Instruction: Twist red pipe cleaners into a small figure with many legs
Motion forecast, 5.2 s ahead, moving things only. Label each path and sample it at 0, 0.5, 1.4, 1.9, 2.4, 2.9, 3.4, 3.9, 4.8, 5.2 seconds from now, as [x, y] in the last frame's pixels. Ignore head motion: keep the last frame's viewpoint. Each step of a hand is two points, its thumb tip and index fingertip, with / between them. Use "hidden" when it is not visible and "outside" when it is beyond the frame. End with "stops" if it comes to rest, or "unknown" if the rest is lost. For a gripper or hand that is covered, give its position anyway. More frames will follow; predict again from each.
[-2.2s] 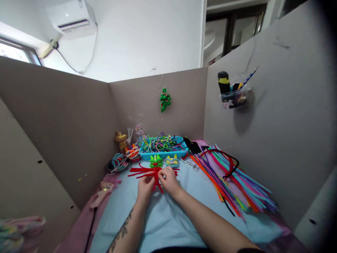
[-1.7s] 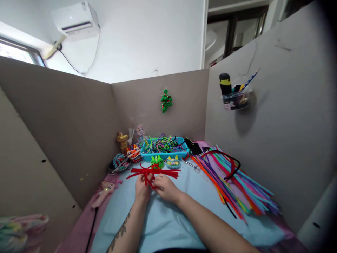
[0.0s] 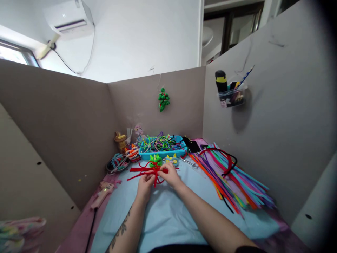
right hand: [159, 172]/[160, 171] [159, 173]/[161, 176] [159, 170]/[161, 176] [161, 168]/[160, 172] [162, 171]/[159, 169] [173, 162]/[168, 160] [171, 162]/[169, 161] unknown

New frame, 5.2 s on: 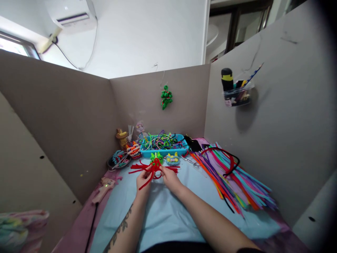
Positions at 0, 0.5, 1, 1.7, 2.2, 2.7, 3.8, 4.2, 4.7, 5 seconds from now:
red pipe cleaner figure: [154, 170] [147, 171] [156, 172] [152, 169] [155, 172] [157, 173] [151, 169] [152, 169] [154, 170] [156, 170]
left hand: [155, 172]/[151, 166] [144, 169]/[141, 167] [152, 172]/[150, 168] [151, 172]/[149, 168] [156, 173]/[153, 170] [157, 175]/[155, 170] [150, 170]/[148, 167] [150, 171]/[147, 168] [154, 172]/[150, 167] [156, 173]/[154, 168]
right hand: [162, 174]/[156, 168] [159, 188]/[158, 190] [176, 158]/[172, 160] [161, 172]/[156, 169] [161, 171]/[159, 171] [160, 172]/[158, 172] [165, 174]/[157, 170] [157, 178]/[155, 182] [159, 175]/[158, 166] [160, 173]/[158, 170]

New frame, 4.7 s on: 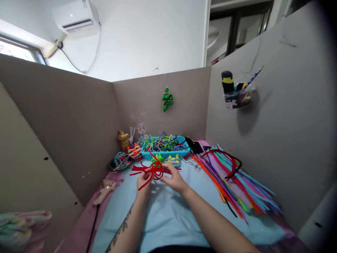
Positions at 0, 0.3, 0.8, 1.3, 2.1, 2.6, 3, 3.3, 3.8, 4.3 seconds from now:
red pipe cleaner figure: [155, 171] [157, 172] [159, 175] [159, 174] [159, 174] [160, 173] [159, 173] [158, 173] [160, 175] [158, 173]
left hand: [155, 174]/[151, 169] [157, 174]/[154, 170] [159, 177]/[158, 174] [160, 177]/[158, 173] [160, 177]/[157, 171] [157, 175]/[155, 169] [160, 176]/[157, 172] [160, 177]/[157, 172] [159, 177]/[159, 173] [158, 175]/[157, 171]
right hand: [160, 177]/[159, 168] [160, 175]/[159, 172] [162, 175]/[162, 176] [163, 171]/[162, 170] [164, 174]/[162, 174] [163, 169]/[163, 174] [161, 171]/[164, 177] [161, 171]/[164, 177] [171, 167]/[167, 162] [175, 163]/[170, 160]

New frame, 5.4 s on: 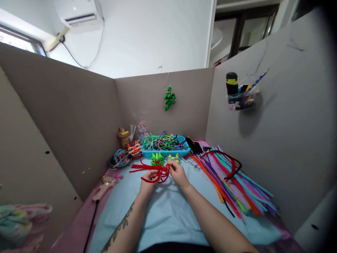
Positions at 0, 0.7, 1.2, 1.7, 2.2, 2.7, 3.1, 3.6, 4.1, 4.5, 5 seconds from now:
red pipe cleaner figure: [161, 173] [162, 173] [159, 171] [154, 170] [149, 170] [155, 172] [158, 172] [158, 172] [159, 174] [159, 173] [157, 171]
left hand: [162, 176]/[159, 172] [162, 178]/[160, 173] [158, 175]/[156, 170] [156, 173]/[151, 169] [148, 169]/[147, 169] [154, 171]/[152, 169] [158, 174]/[155, 170] [160, 175]/[156, 171] [159, 176]/[157, 171] [159, 176]/[157, 171] [157, 173]/[154, 169]
right hand: [168, 166]/[167, 167] [169, 164]/[170, 167] [163, 174]/[162, 172] [159, 176]/[161, 178] [158, 209]/[164, 209] [166, 168]/[165, 165] [163, 171]/[161, 168] [162, 172]/[160, 172] [162, 173]/[160, 174] [162, 172]/[162, 174] [159, 175]/[158, 176]

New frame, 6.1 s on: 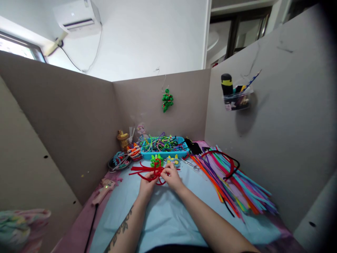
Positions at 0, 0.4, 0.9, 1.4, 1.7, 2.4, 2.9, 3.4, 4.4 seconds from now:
red pipe cleaner figure: [158, 174] [159, 173] [159, 172] [159, 173] [157, 176] [156, 169] [156, 167] [156, 169] [158, 173]
left hand: [160, 177]/[159, 171] [160, 177]/[159, 172] [155, 175]/[154, 174] [156, 176]/[155, 175] [159, 177]/[156, 171] [155, 175]/[151, 167] [157, 178]/[159, 172] [156, 179]/[157, 177] [157, 180]/[160, 177]
right hand: [162, 172]/[162, 176] [162, 173]/[161, 173] [164, 171]/[164, 172] [163, 170]/[163, 173] [161, 172]/[161, 174] [166, 166]/[166, 168] [163, 176]/[156, 174] [162, 175]/[159, 174] [163, 176]/[162, 179]

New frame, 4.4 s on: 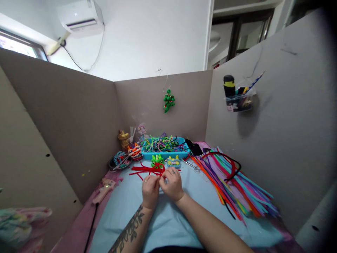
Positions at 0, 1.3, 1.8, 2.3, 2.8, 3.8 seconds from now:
red pipe cleaner figure: [159, 174] [173, 165] [161, 169] [157, 172] [159, 174] [157, 172]
left hand: [158, 180]/[161, 178] [148, 175]/[147, 171] [157, 174]/[156, 170] [156, 174]/[158, 174] [159, 176]/[160, 177] [159, 177]/[157, 172]
right hand: [164, 177]/[163, 180] [179, 162]/[182, 163] [165, 171]/[164, 170] [163, 172]/[163, 172] [162, 173]/[163, 176] [163, 171]/[164, 173]

